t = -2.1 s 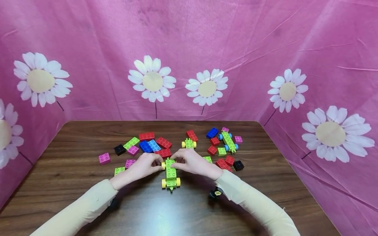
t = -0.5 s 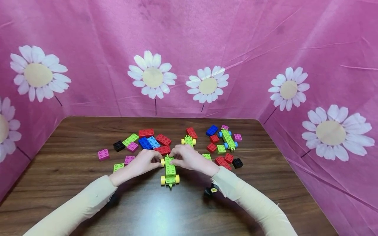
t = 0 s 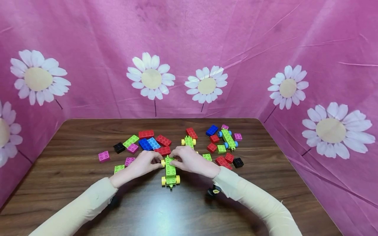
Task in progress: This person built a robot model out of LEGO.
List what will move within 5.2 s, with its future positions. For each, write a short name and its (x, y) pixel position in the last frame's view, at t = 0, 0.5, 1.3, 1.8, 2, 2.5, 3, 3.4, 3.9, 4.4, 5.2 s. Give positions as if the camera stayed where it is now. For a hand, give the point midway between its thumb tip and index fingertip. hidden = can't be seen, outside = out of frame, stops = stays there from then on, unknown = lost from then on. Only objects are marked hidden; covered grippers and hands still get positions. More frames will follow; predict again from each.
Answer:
small red square brick: (212, 147) (212, 147) (212, 148) (212, 148) (211, 147) (211, 146) (207, 141) (196, 144) (185, 150) (176, 156) (171, 159)
right hand: (172, 163) (173, 163) (202, 141) (215, 145) (215, 147) (213, 148) (208, 143) (197, 145) (186, 152) (177, 158) (171, 161)

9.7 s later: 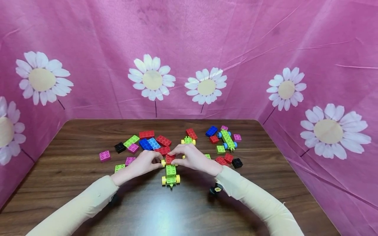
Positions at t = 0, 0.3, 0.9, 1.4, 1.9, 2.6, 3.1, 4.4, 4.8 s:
lime wheeled base with yellow wheels and a lime brick on top: (171, 172) (171, 172) (171, 172) (171, 172) (171, 173) (171, 172) (171, 172) (171, 164) (171, 163)
small red square brick: (170, 159) (170, 159) (170, 159) (170, 159) (170, 159) (170, 159) (171, 159) (171, 151) (171, 150)
lime wheeled base with yellow wheels: (188, 142) (188, 142) (188, 142) (188, 142) (190, 150) (190, 150) (190, 150) (192, 162) (193, 164)
left hand: (165, 165) (165, 165) (165, 165) (165, 165) (165, 165) (166, 159) (174, 160) (174, 152) (173, 151)
right hand: (172, 161) (172, 161) (172, 161) (176, 158) (190, 146) (193, 149) (193, 149) (195, 163) (196, 166)

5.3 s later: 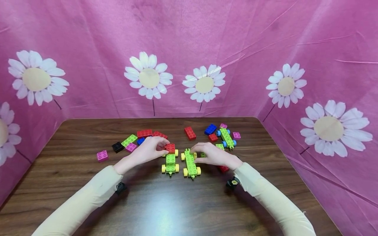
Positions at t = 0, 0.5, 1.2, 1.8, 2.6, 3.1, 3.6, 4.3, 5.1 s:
lime wheeled base with yellow wheels and a lime brick on top: (171, 161) (174, 157) (175, 149) (175, 146) stops
small red square brick: (171, 148) (174, 144) (175, 138) (175, 134) stops
lime wheeled base with yellow wheels: (191, 164) (192, 171) (191, 172) (187, 174) (183, 173) (182, 172) stops
left hand: (172, 149) (176, 145) (176, 138) (176, 134) (175, 133) (174, 135) (165, 140) (143, 151) (132, 162)
right hand: (195, 159) (197, 165) (197, 164) (193, 165) (188, 164) stops

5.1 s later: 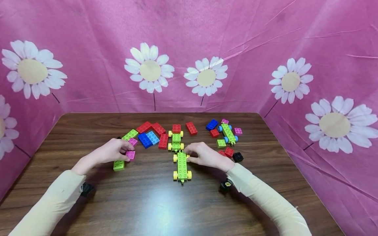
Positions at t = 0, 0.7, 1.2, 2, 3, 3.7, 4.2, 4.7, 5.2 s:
small pink square brick: (130, 155) (135, 152) (155, 154) (176, 155) (180, 158) stops
left hand: (133, 157) (139, 155) (160, 155) (182, 157) (185, 161) (186, 161) (186, 162) (184, 160) (182, 161)

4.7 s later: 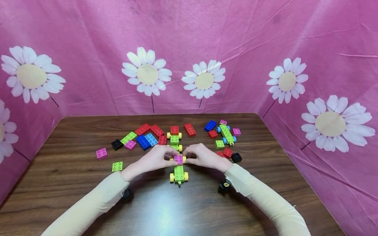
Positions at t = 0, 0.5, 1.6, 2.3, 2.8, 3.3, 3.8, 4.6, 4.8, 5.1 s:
left hand: (182, 161) (180, 162) (179, 162) (179, 162) (179, 162) (178, 162) (151, 135) (129, 136) stops

